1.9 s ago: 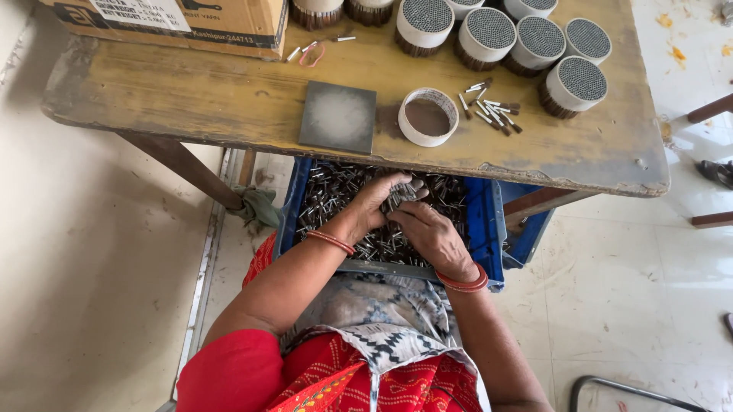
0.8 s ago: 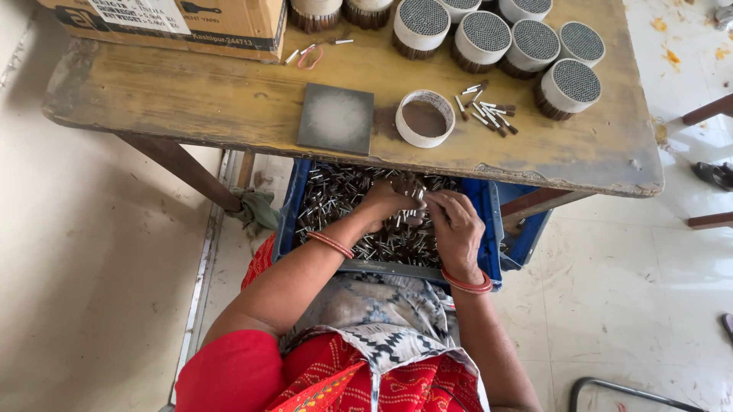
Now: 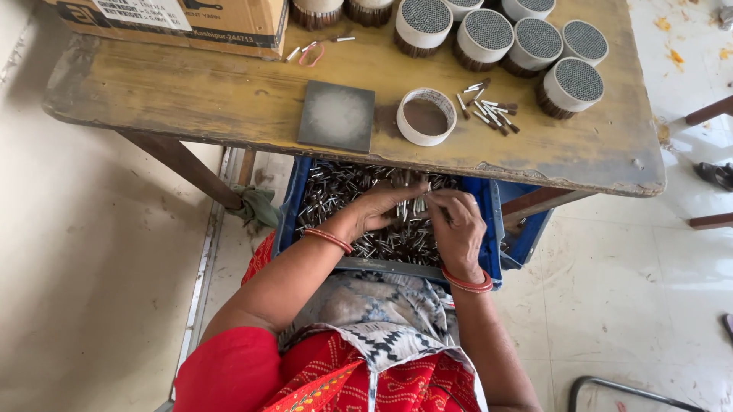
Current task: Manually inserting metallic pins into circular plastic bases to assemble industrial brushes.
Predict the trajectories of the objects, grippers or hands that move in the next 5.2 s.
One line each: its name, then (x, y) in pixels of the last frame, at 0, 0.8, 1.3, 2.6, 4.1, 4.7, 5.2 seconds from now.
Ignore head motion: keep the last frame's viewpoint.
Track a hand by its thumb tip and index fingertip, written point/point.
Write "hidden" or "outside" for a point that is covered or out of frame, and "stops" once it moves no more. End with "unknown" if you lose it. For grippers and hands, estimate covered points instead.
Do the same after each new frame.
left hand: (421, 191)/(424, 185) (421, 218)/(428, 208) (421, 211)/(423, 187) (422, 219)/(432, 202) (428, 210)/(428, 177) (431, 202)/(431, 190) (425, 220)/(432, 205)
right hand: (434, 201)/(437, 194) (395, 230)/(414, 177) (420, 205)/(422, 191) (394, 226)/(416, 176) (433, 196)/(435, 184) (452, 192)/(456, 186) (397, 227)/(416, 179)

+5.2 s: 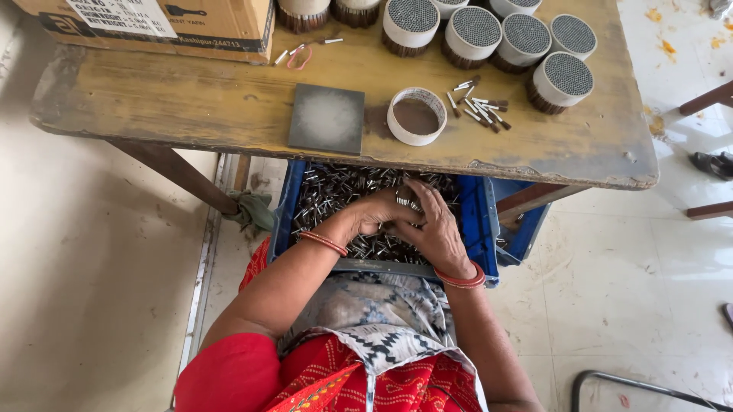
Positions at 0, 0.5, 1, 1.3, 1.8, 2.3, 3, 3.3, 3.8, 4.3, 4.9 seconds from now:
bundle of metal-ferruled brown bristle pins: (407, 200) (406, 192) (417, 197) (415, 198) (394, 187) (395, 188) (401, 196) (407, 196) stops
left hand: (421, 217)/(427, 201) (419, 209)/(420, 189) (420, 211)/(423, 172) (420, 211)/(422, 172) (410, 184)/(407, 177) (412, 185)/(409, 174) (410, 179)/(418, 179) (415, 186)/(422, 180) (416, 188)/(423, 183) (420, 219)/(430, 205) (419, 185)/(424, 184)
right hand: (392, 225)/(409, 177) (407, 210)/(419, 177) (421, 195)/(422, 188) (425, 193)/(424, 186) (417, 205)/(410, 190) (409, 206)/(411, 196) (397, 219)/(386, 209) (422, 195)/(422, 190) (440, 187)/(445, 180) (397, 226)/(406, 179) (409, 218)/(402, 200)

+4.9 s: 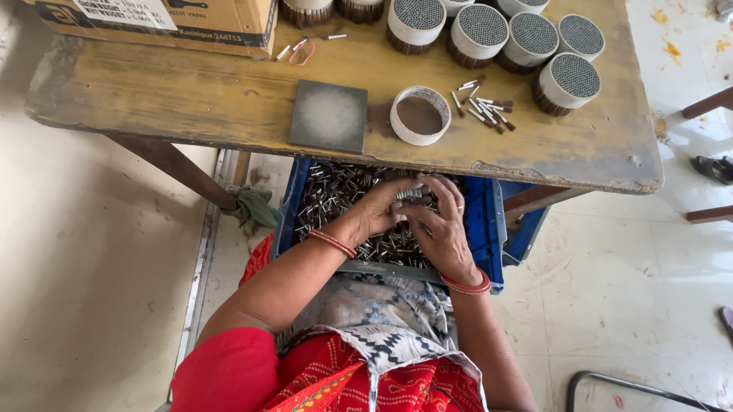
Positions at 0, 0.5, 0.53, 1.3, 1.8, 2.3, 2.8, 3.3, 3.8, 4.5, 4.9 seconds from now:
bundle of metal-ferruled brown bristle pins: (410, 195) (421, 200) (421, 200) (416, 193) (408, 192) (410, 195) (421, 200) (429, 202) (404, 187) (409, 191) (422, 210)
left hand: (420, 185)/(425, 184) (431, 196)/(438, 191) (432, 201)/(438, 193) (415, 206)/(414, 171) (421, 187)/(428, 181) (424, 215)/(433, 199) (425, 211)/(424, 177) (436, 219)/(440, 178) (416, 185)/(417, 177) (422, 210)/(423, 189) (426, 228)/(430, 168)
right hand: (410, 218)/(404, 200) (445, 191)/(446, 187) (444, 192)/(445, 188) (415, 206)/(414, 196) (427, 201)/(431, 198) (396, 226)/(410, 177) (429, 200)/(435, 183) (446, 195)/(446, 192) (416, 209)/(418, 198) (403, 227)/(408, 175) (395, 217)/(415, 192)

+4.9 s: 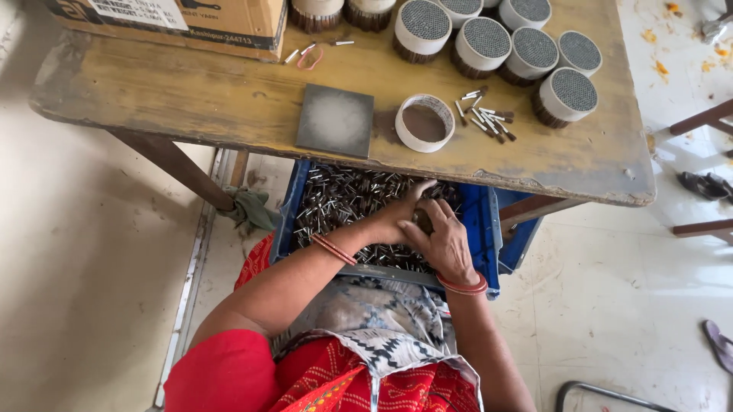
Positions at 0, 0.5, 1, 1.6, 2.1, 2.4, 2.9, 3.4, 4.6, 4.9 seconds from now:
bundle of metal-ferruled brown bristle pins: (423, 216) (461, 142) (416, 96) (425, 100) stops
bundle of metal-ferruled brown bristle pins: hidden hidden hidden hidden hidden (389, 208) (383, 217) (391, 193) (408, 217) (402, 207)
left hand: (428, 234)/(434, 176) (432, 263)/(439, 255) (438, 261)/(437, 264) (402, 204)/(404, 201) (385, 174)/(360, 156) (391, 224)/(388, 203) (373, 231)/(365, 217) (408, 206)/(403, 207) (410, 236)/(410, 217) (408, 186)/(418, 199)
right hand: (400, 223)/(419, 199) (465, 106)/(472, 110) (386, 87)/(397, 42) (381, 235)/(382, 221) (385, 259)/(401, 220) (402, 204)/(411, 187) (387, 243)/(390, 199) (391, 236)/(393, 216) (405, 219)/(407, 203) (431, 202)/(432, 189)

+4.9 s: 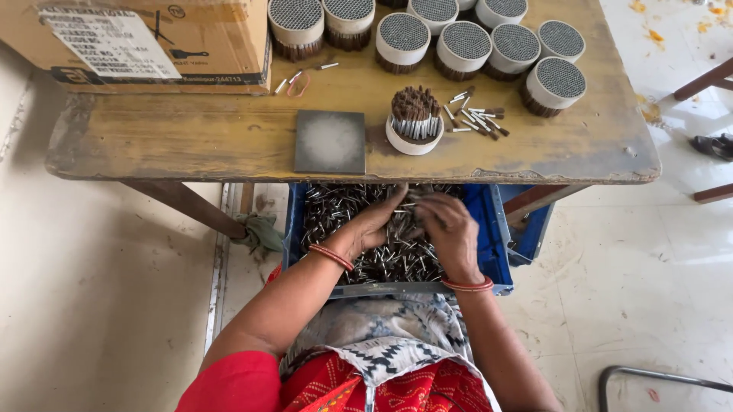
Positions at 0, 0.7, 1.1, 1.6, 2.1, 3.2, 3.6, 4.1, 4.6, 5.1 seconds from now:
left hand: (410, 194)/(421, 205) (412, 198)/(415, 208) (421, 235)/(420, 208) (419, 207)/(416, 201) (422, 208)/(422, 205) (435, 200)/(433, 198) (425, 230)/(419, 207) (419, 218)/(424, 215) (403, 190)/(409, 190) (412, 189)/(424, 195)
right hand: (432, 208)/(431, 196) (433, 208)/(434, 198) (413, 224)/(419, 193) (413, 224)/(412, 215) (440, 207)/(438, 198) (427, 208)/(431, 204) (415, 218)/(417, 205) (398, 238)/(409, 203) (390, 245)/(392, 215) (396, 224)/(396, 212)

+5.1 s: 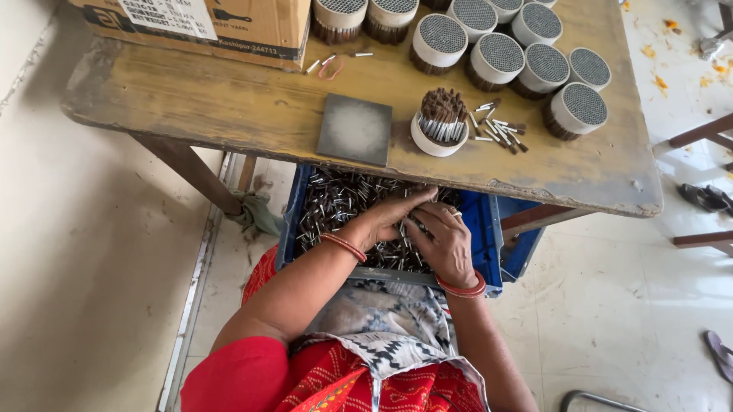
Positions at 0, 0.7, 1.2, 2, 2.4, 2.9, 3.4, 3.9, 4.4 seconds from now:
bundle of metal-ferruled brown bristle pins: (411, 215) (418, 209) (413, 208) (416, 205) (420, 200) (421, 209) (422, 202) (426, 209) (422, 202)
left hand: (429, 191)/(437, 199) (428, 224)/(425, 215) (431, 197)/(434, 196) (428, 216)/(432, 205) (426, 216)/(423, 204) (436, 206)/(436, 198) (430, 219)/(428, 207) (442, 218)/(444, 201) (436, 212)/(433, 196)
right hand: (415, 222)/(417, 210) (427, 213)/(423, 203) (429, 215)/(430, 207) (409, 229)/(419, 198) (429, 218)/(427, 209) (450, 209)/(451, 200) (435, 215)/(434, 206) (451, 207)/(452, 202) (437, 212)/(441, 206)

